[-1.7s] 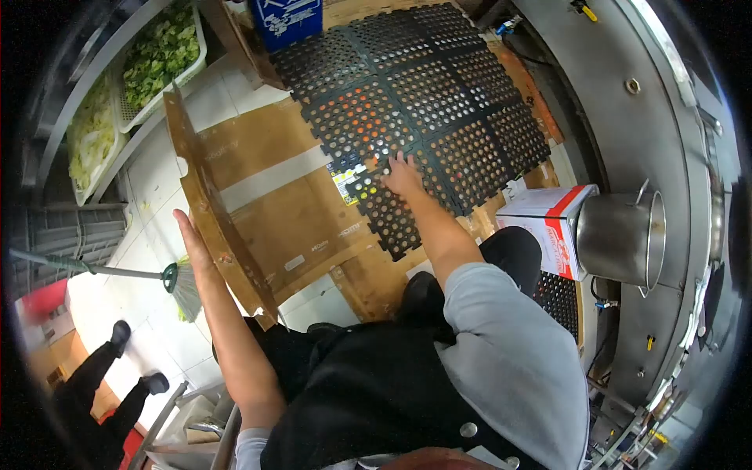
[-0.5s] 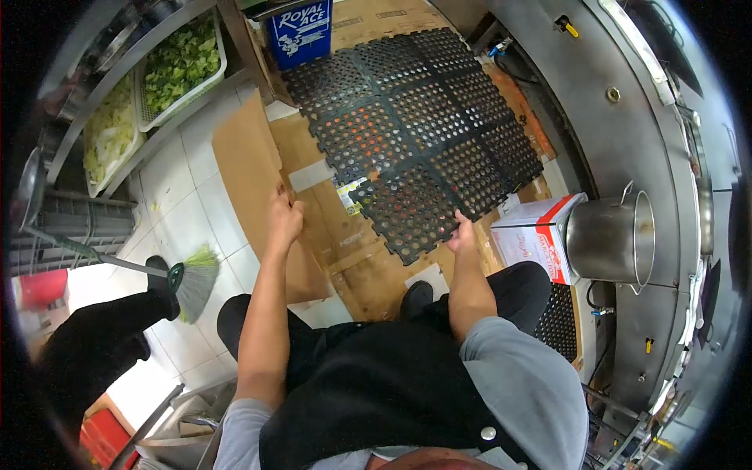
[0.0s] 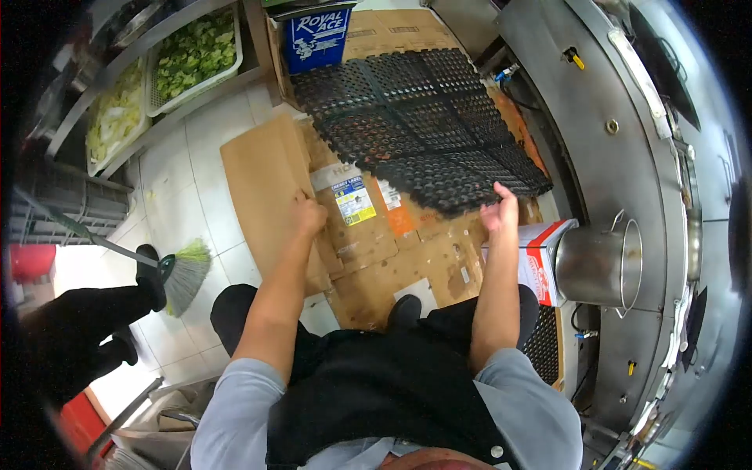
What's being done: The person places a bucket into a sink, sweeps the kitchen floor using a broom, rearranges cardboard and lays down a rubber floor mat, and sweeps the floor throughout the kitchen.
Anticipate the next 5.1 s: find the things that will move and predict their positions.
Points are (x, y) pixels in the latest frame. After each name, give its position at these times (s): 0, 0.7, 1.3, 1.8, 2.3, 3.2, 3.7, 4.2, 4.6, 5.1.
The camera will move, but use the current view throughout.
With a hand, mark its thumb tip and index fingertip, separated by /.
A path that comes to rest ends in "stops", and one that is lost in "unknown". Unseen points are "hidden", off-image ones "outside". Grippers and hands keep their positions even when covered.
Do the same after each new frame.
plain brown cardboard sheet: (270, 197) (324, 179) (392, 176) (388, 185) (392, 194) (334, 207) stops
black perforated rubber floor mat: (417, 127) (446, 92) (460, 77) (454, 81) (437, 86) (422, 145) stops
left hand: (321, 204)/(310, 196) (393, 213)/(382, 206) (452, 241)/(445, 230) (386, 164)/(377, 148) (371, 213)/(375, 193) (385, 244)/(374, 239) (394, 238)/(396, 237) (387, 242)/(389, 240) (370, 251)/(361, 248) (351, 240)/(344, 223)
right hand: (496, 180)/(491, 176) (532, 115)/(520, 116) (548, 81)/(535, 76) (547, 86)/(530, 85) (536, 92)/(523, 92) (465, 234)/(453, 235) (430, 239)/(418, 240) (438, 237)/(427, 235) (438, 238)/(452, 240) (386, 237)/(405, 212)

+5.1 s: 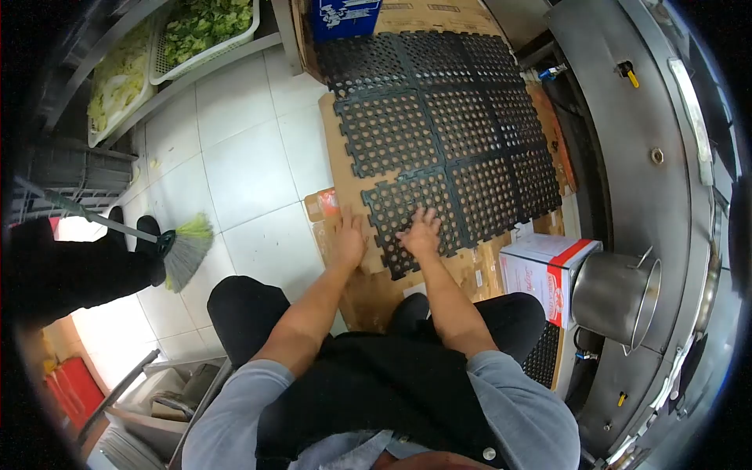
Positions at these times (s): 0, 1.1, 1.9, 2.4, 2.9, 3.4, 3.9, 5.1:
green broom with gray handle: (123, 228) (123, 228) (121, 235) (84, 260) hidden hidden hidden hidden
left hand: (364, 232)/(359, 213) (323, 143)/(313, 130) (72, 200)/(78, 199) (30, 231)/(42, 240) unknown
right hand: (403, 233)/(427, 208) (393, 227)/(405, 209) (392, 229)/(401, 215) (420, 239)/(429, 227) (536, 405)/(531, 402) (606, 311)/(591, 317) (652, 70)/(638, 85) unknown

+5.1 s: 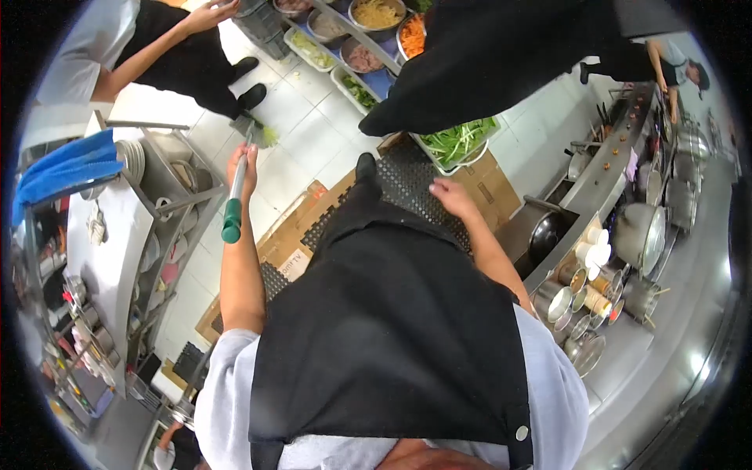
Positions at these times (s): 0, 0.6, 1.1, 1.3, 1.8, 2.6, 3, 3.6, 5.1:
green broom with gray handle: (241, 174) (243, 186) (241, 193) (238, 189) (230, 204) (240, 188) (254, 155) (230, 109) (228, 128)
left hand: (255, 142)/(252, 149) (254, 158)/(250, 166) (243, 164)/(237, 169) (239, 153)/(234, 159) (221, 161)/(218, 167) (237, 169)/(231, 167) (254, 140)/(248, 145) (238, 105)/(237, 104) (336, 305)/(339, 306)
right hand: (432, 186)/(436, 180) (438, 250)/(441, 248) (388, 203)/(390, 203) (379, 188)/(383, 190) (378, 211)/(384, 209) (407, 171)/(412, 175) (373, 160)/(376, 147) (180, 115)/(183, 112) (215, 129)/(219, 133)

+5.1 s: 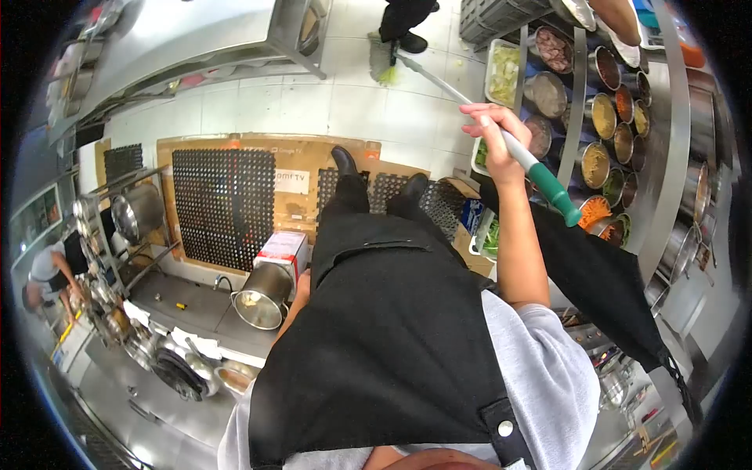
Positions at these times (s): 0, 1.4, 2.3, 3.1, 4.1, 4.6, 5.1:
green broom with gray handle: (470, 108) (552, 214) (593, 46) hidden outside outside (467, 86)
left hand: (318, 265)/(317, 266) (299, 147)/(294, 150) outside outside outside (466, 34)/(457, 28) (420, 109)/(412, 104)
right hand: (483, 113)/(474, 114) (605, 196)/(585, 185) (634, 56)/(616, 51) unknown

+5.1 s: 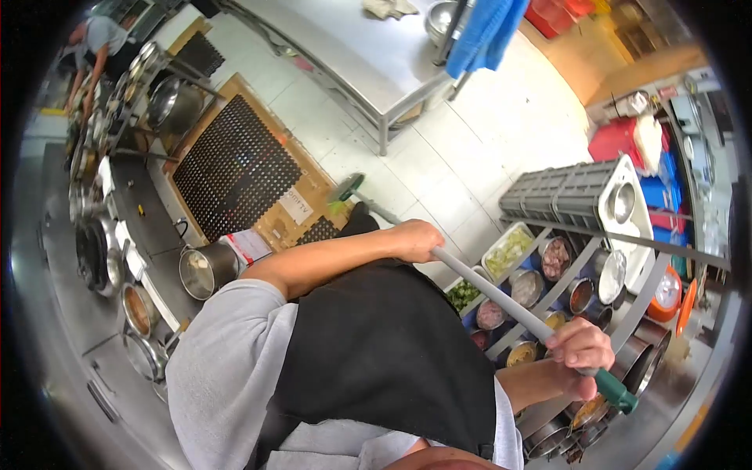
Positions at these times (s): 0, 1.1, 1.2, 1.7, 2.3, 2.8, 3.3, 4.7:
green broom with gray handle: (470, 276) (265, 147) (263, 152) (270, 133) (308, 225) (241, 193) (231, 175) (322, 226)
left hand: (434, 255)/(431, 248) (305, 157)/(307, 153) (309, 167)/(309, 162) (293, 134)/(293, 120) (336, 198)/(333, 189) (312, 178)/(308, 172) (306, 161)/(305, 157) (361, 206)/(357, 202)
right hand: (585, 402)/(573, 355) (191, 147)/(199, 151) (176, 147)/(192, 153) (244, 162)/(247, 162) (208, 311)/(245, 305) (85, 236)/(113, 236) (70, 214)/(105, 218) (232, 254)/(261, 261)

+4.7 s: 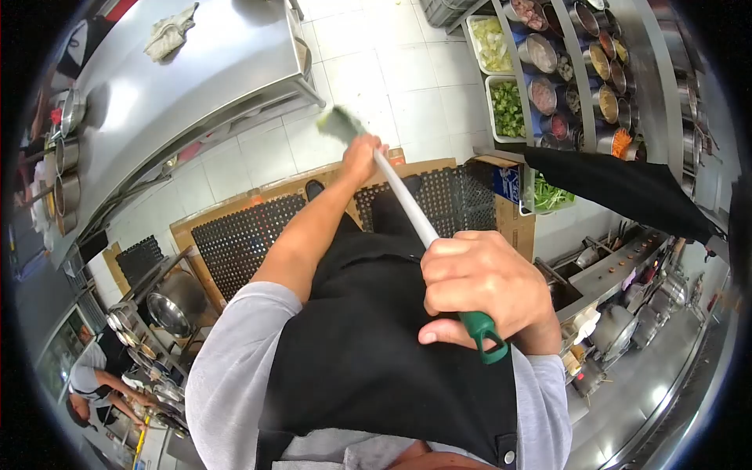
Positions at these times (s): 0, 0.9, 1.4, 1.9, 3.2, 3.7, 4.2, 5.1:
green broom with gray handle: (405, 200) (510, 146) (513, 173) (535, 162) (490, 8) outside outside outside
left hand: (385, 147)/(377, 149) (459, 119)/(448, 117) (461, 157)/(463, 153) (472, 137)/(476, 136) (450, 15)/(442, 13) (508, 28)/(503, 25) (483, 2)/(480, 1) outside/(407, 2)
right hand: (434, 342)/(461, 306) (651, 296)/(628, 272) (628, 210)/(604, 214) (670, 295)/(646, 282) (575, 5)/(574, 7) unknown

